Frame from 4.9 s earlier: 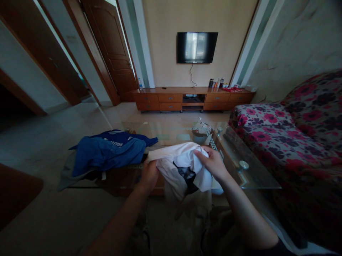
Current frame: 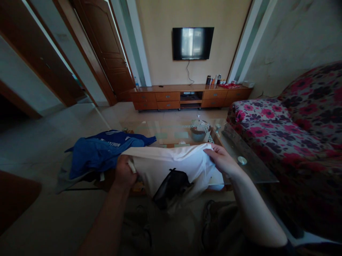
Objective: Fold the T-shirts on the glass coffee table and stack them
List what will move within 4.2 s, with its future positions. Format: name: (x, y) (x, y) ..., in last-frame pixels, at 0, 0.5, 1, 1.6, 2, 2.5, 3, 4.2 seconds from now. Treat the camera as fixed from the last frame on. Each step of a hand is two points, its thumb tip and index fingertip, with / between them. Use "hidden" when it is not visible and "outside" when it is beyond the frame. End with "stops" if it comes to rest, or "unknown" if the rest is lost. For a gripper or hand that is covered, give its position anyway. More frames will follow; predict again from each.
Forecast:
white T-shirt with black print: (172, 178) (188, 189) (161, 183) (168, 178) (172, 179) (179, 184) (183, 180) (186, 183)
right hand: (203, 150)/(201, 153) (184, 177)/(180, 171) unknown

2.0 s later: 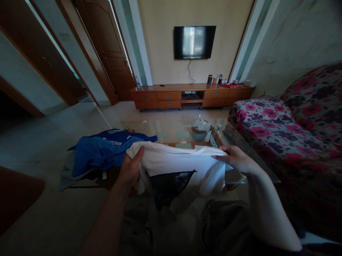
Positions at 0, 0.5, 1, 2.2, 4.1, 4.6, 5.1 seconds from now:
white T-shirt with black print: (174, 178) (181, 183) (186, 178) (188, 182) (193, 206) outside (200, 230)
left hand: (144, 148)/(142, 144) (133, 150)/(136, 150) unknown
right hand: (215, 159)/(218, 159) (228, 161)/(229, 161) (239, 143)/(239, 143) (233, 148)/(235, 139) (275, 141)/(259, 127) outside outside/(338, 110)

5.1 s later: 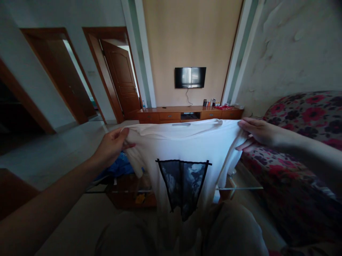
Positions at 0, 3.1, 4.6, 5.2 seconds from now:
white T-shirt with black print: (183, 181) (193, 165) (190, 174) (190, 175)
left hand: (130, 131)/(132, 133) (157, 137)/(157, 137) (173, 151)/(175, 148) (175, 147)/(176, 146)
right hand: (237, 124)/(239, 130) (230, 128)/(230, 128) (200, 150)/(198, 147) (198, 146)/(197, 143)

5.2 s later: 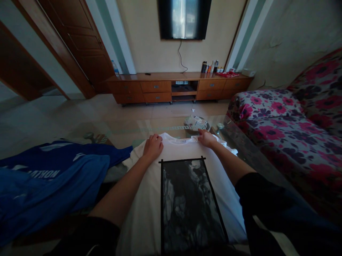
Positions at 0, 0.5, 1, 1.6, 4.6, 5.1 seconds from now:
left hand: (160, 143)/(162, 140) (163, 143)/(162, 136) (162, 143)/(161, 136) (164, 143)/(159, 134) (124, 175)/(122, 159) (113, 176)/(109, 166)
right hand: (200, 137)/(198, 132) (203, 130)/(204, 128) (190, 139)/(192, 133) (190, 139)/(192, 133) (204, 230)/(200, 206) (205, 231)/(200, 207)

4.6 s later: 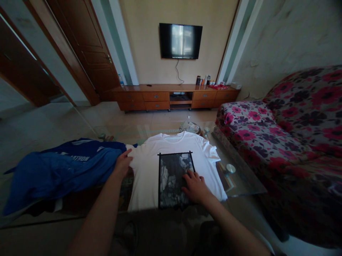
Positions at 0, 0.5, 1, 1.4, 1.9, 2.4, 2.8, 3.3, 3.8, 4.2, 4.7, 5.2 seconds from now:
left hand: (135, 159)/(132, 150) (127, 160)/(124, 153) (129, 159)/(127, 153) (148, 168)/(157, 154) (148, 166)/(149, 163) (140, 178)/(143, 168) (138, 167)/(138, 163) (153, 166)/(152, 158) (158, 167)/(156, 157) stops
right hand: (184, 188)/(183, 177) (185, 188)/(183, 177) (184, 188)/(183, 177) (185, 189)/(183, 178) (186, 190)/(184, 177) (186, 190)/(184, 177) (185, 190)/(183, 177) (186, 190)/(183, 177) (196, 165)/(197, 159) (217, 159)/(222, 157) (216, 154)/(221, 153) (224, 147)/(226, 148)

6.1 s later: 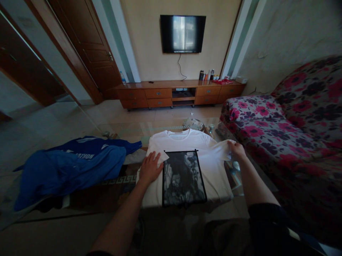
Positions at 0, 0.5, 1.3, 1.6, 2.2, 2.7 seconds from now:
left hand: (162, 163)/(160, 154) (162, 164)/(160, 154) (162, 164)/(160, 154) (162, 164)/(160, 154) (162, 164)/(160, 154) (154, 164)/(154, 155)
right hand: (228, 144)/(229, 147) (226, 150)/(228, 148) (195, 156)/(197, 157) (208, 148)/(206, 147) (212, 156)/(217, 159) (203, 157)/(205, 149)

